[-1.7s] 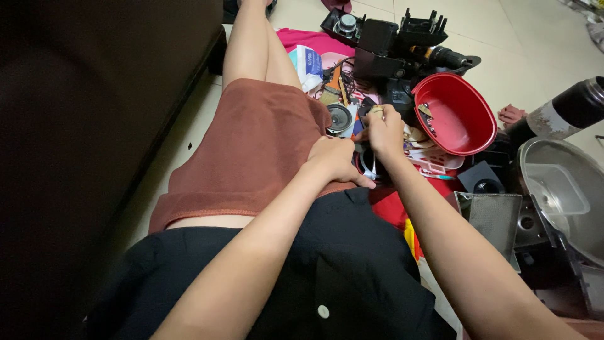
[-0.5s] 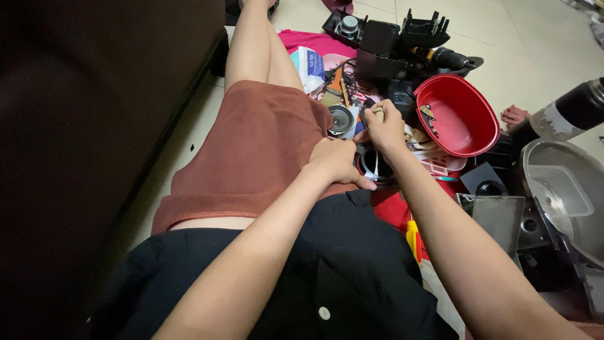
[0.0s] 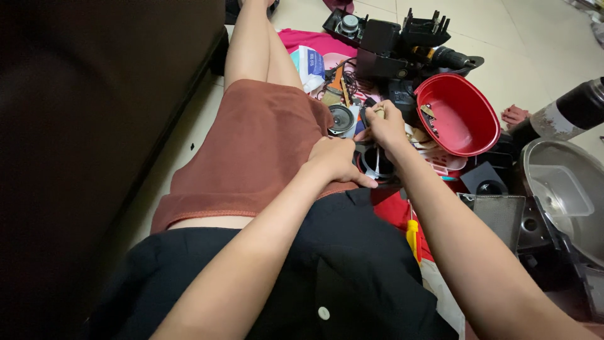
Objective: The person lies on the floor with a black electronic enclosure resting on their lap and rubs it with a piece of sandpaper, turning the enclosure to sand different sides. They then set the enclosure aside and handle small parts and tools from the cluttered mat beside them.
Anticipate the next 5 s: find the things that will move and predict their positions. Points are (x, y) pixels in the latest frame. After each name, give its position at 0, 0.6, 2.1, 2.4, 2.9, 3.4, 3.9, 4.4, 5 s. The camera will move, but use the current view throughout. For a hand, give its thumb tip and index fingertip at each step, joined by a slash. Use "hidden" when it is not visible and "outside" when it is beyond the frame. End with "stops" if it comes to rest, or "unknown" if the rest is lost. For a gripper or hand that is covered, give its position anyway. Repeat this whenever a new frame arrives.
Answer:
screwdriver with a pale yellow handle: (379, 135) (379, 136) (387, 143) (379, 143) (377, 142) (377, 142) (389, 143) (382, 141) (384, 140)
right hand: (364, 111)/(366, 112) (368, 113)/(369, 114) (384, 113)/(381, 115) (374, 120)/(373, 121) (371, 119)/(372, 119) (370, 121)/(371, 120) (387, 118)/(384, 119) (380, 119)/(383, 121) (379, 115)/(382, 117)

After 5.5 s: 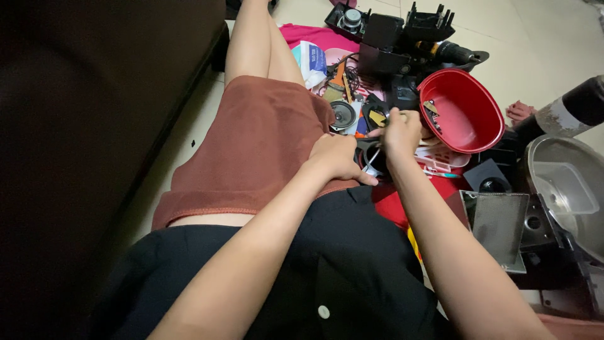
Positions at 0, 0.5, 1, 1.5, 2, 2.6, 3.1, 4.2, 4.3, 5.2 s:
left hand: (377, 186)/(348, 152) (375, 185)/(348, 152) (376, 188)/(348, 155) (376, 185)/(348, 154) (376, 188)/(348, 154) (377, 187)/(349, 148) (374, 185)/(349, 154) (377, 187)/(367, 137) stops
right hand: (395, 109)/(396, 111) (390, 115)/(401, 114) (387, 116)/(391, 116) (390, 112)/(394, 116) (404, 106)/(394, 120) (386, 117)/(394, 115) (382, 120)/(389, 116) (390, 125)/(399, 120) (395, 121)/(400, 118) (382, 125)/(392, 120)

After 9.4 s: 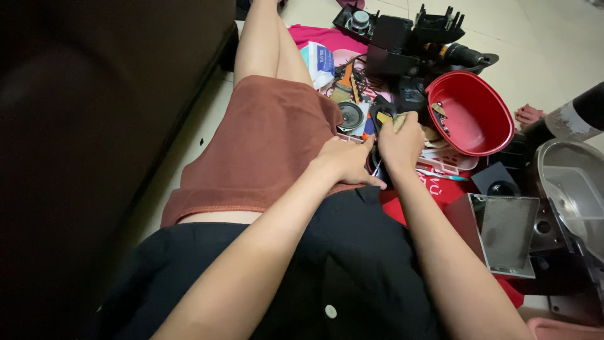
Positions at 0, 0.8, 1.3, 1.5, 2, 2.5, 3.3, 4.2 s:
right hand: (390, 123)/(400, 119) (394, 122)/(404, 115) (390, 125)/(399, 121) (386, 126)/(398, 123) (394, 124)/(404, 119) (394, 128)/(405, 125) (386, 130)/(392, 139) (391, 130)/(397, 144)

